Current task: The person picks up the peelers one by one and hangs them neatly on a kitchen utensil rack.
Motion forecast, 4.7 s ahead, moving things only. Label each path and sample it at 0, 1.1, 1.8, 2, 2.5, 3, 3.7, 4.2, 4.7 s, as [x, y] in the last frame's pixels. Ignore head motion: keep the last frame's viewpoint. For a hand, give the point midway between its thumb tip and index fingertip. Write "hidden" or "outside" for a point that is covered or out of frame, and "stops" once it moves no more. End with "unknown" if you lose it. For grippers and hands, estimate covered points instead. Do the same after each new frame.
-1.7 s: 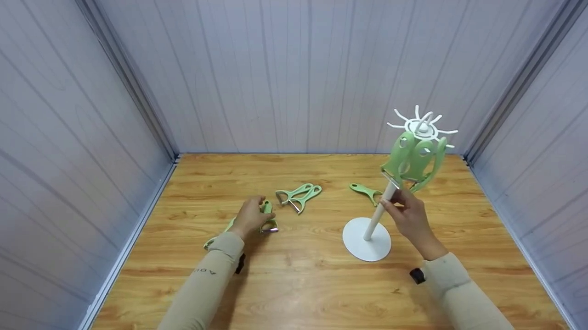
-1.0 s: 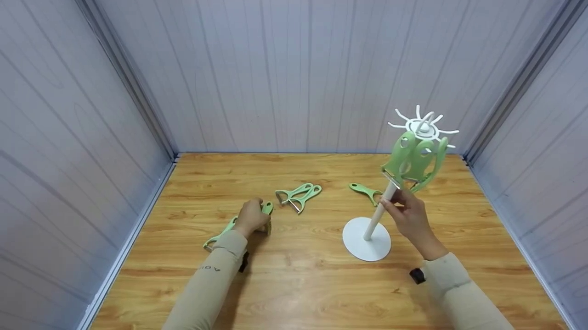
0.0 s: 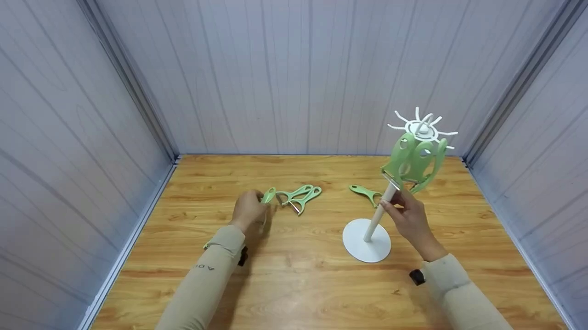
green vegetable peeler: [266, 201] [296, 172] [306, 165] [312, 162] [323, 154] [338, 149] [356, 142] [374, 138] [384, 144]
left hand: [265, 199] [296, 172] [307, 165] [312, 162] [324, 153] [337, 150] [354, 145] [370, 140] [380, 145]

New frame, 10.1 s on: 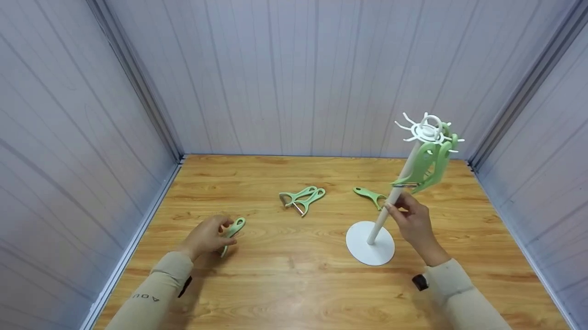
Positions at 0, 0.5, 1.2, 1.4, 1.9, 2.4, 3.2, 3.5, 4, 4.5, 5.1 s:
mint green vegetable peeler: [230, 234] [229, 234] [229, 234] [230, 233] [236, 221] [250, 211] [264, 194] [272, 191] [280, 186] [293, 179] [312, 172]
left hand: [233, 230] [229, 236] [227, 239] [227, 237] [234, 222] [246, 215] [262, 197] [269, 194] [278, 189] [292, 181] [311, 174]

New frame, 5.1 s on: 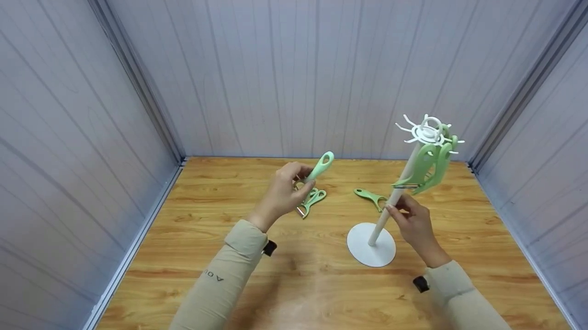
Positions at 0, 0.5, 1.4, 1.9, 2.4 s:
mint green vegetable peeler: [314, 173] [329, 168] [357, 158] [376, 156] [390, 157]
left hand: [312, 176] [326, 172] [354, 162] [372, 160] [385, 163]

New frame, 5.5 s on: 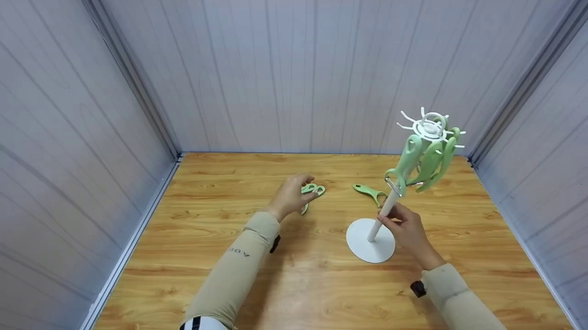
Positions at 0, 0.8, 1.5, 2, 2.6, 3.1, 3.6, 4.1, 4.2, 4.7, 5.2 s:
mint green vegetable peeler: [311, 198] [311, 197] [311, 196] [309, 210] [311, 206] [312, 198] [313, 192] [316, 187] [316, 186] [320, 178] [332, 171]
left hand: [314, 185] [311, 197] [304, 205] [300, 212] [303, 211] [307, 201] [309, 192] [316, 191] [317, 190] [322, 180] [334, 174]

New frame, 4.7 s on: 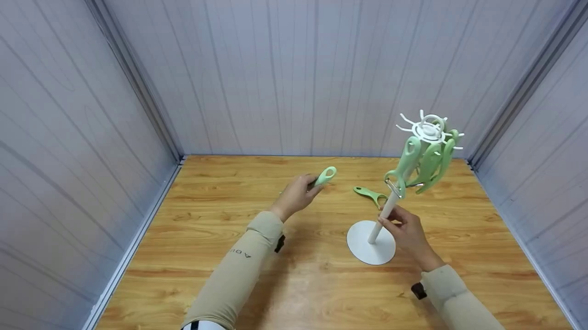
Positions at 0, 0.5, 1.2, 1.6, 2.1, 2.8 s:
mint green vegetable peeler: [321, 181] [333, 173] [347, 156] [356, 148] [368, 140] [389, 143]
left hand: [322, 183] [335, 176] [349, 157] [358, 149] [370, 141] [388, 140]

